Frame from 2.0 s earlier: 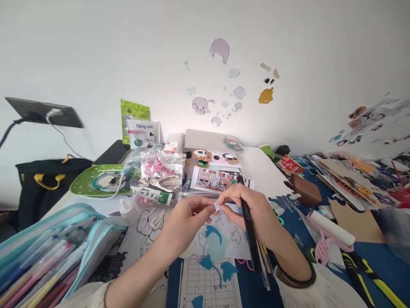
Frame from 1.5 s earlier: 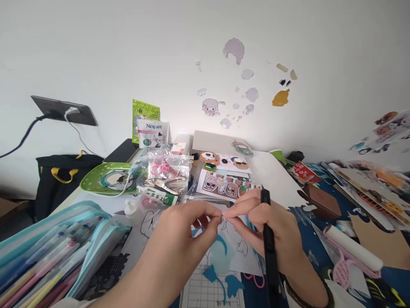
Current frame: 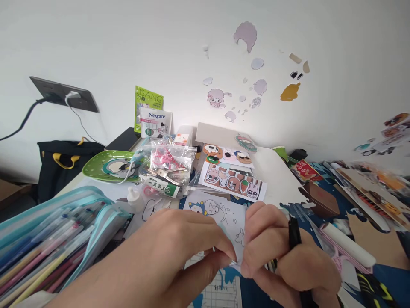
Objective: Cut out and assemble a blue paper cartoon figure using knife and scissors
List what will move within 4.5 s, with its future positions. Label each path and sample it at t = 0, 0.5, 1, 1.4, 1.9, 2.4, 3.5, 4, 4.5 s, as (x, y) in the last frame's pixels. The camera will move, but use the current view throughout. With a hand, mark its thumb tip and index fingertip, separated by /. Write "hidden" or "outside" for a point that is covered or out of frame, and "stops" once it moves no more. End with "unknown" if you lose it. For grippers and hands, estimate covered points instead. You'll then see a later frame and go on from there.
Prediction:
black pen-style craft knife: (299, 267) (307, 271) (302, 257) (299, 247) (295, 249) (267, 235) (248, 252) (252, 249) (287, 275)
small white paper cutout: (236, 265) (241, 277) (243, 262) (236, 232) (233, 217) (227, 215) (227, 206) stops
left hand: (218, 248)/(240, 279) (220, 254)/(247, 279) (234, 253)/(248, 263) (227, 227)/(230, 204) (232, 218)/(221, 195) (226, 206)/(219, 185) (223, 206)/(218, 182) (224, 200)/(218, 192) (228, 201)/(224, 210)
right hand: (243, 252)/(279, 293) (242, 272)/(302, 295) unknown

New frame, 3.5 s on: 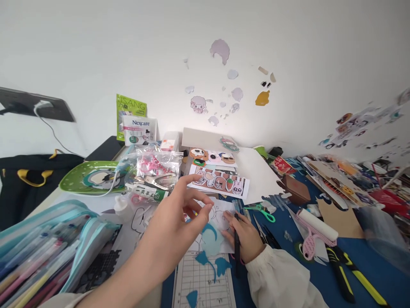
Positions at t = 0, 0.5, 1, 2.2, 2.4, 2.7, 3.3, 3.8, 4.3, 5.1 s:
black pen-style craft knife: (237, 244) (240, 240) (267, 255) (243, 244) (241, 248) (240, 251) (244, 237) (245, 238) (241, 252) (253, 251)
small white paper cutout: (211, 202) (211, 201) (211, 201) (219, 216) (219, 218) (218, 218) (217, 211) (218, 214) (218, 213) (221, 221)
left hand: (208, 202)/(203, 182) (209, 197)/(204, 191) (213, 197)/(210, 206) (220, 216)/(224, 224) (222, 214)/(223, 226) (221, 213)/(222, 224) (220, 209)/(218, 217) (221, 212)/(219, 218) (221, 212)/(218, 218) (222, 224)/(225, 226)
right hand: (225, 226)/(220, 215) (227, 226)/(224, 219) (241, 218)/(252, 234) (223, 216)/(239, 229) (223, 218)/(238, 233) (224, 222)/(234, 242) (232, 227)/(242, 227) (231, 221)/(233, 229) (227, 235)/(220, 227) (227, 218)/(246, 230)

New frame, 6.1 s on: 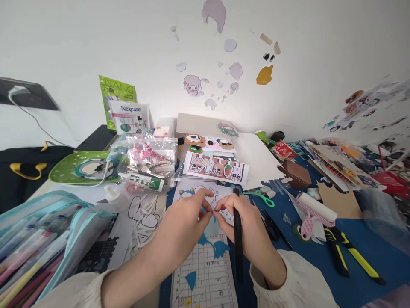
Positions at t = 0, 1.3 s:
black pen-style craft knife: (238, 235) (237, 224)
left hand: (206, 211)/(215, 198) (200, 198)/(205, 184)
right hand: (221, 213)/(230, 220) (226, 204)/(228, 212)

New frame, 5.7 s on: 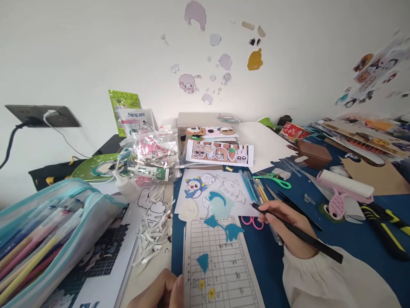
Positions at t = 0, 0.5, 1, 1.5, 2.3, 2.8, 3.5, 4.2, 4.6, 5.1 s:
black pen-style craft knife: (298, 233) (298, 234) (298, 236) (301, 243) (298, 243) (296, 248) (290, 245) (291, 245) (223, 199) (211, 196)
thin white backing paper strip: hidden hidden hidden (190, 240) (198, 228) (161, 222) hidden hidden hidden hidden

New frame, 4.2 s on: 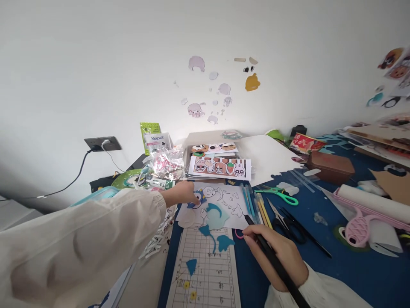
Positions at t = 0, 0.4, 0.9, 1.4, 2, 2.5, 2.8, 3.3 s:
black pen-style craft knife: (274, 262) (214, 209) (208, 207) (212, 207) (211, 207) (209, 206) (208, 206) (232, 214)
left hand: (197, 199)/(196, 192) (194, 207)/(195, 198) (193, 208)/(194, 200) (194, 211)/(196, 203) (195, 210)/(196, 203) (195, 210)/(194, 204) (196, 211)/(195, 204) (200, 206)/(198, 204)
right hand: (248, 234)/(242, 237) (208, 203)/(204, 206) (204, 199)/(198, 203) (206, 199)/(203, 205) (203, 199)/(201, 204) (202, 196)/(199, 202) (202, 195)/(199, 202) (217, 197)/(214, 203)

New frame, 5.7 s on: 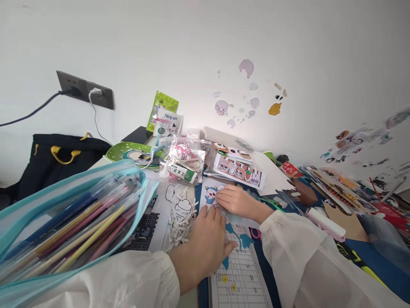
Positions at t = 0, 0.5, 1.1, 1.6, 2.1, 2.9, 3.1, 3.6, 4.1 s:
right hand: (218, 199)/(215, 203) (217, 199)/(218, 204) (215, 197)/(219, 202) (214, 197)/(216, 201) (218, 202)/(215, 203) (214, 196)/(213, 200) (213, 195)/(213, 200) (213, 202)/(212, 206) (209, 196)/(211, 200)

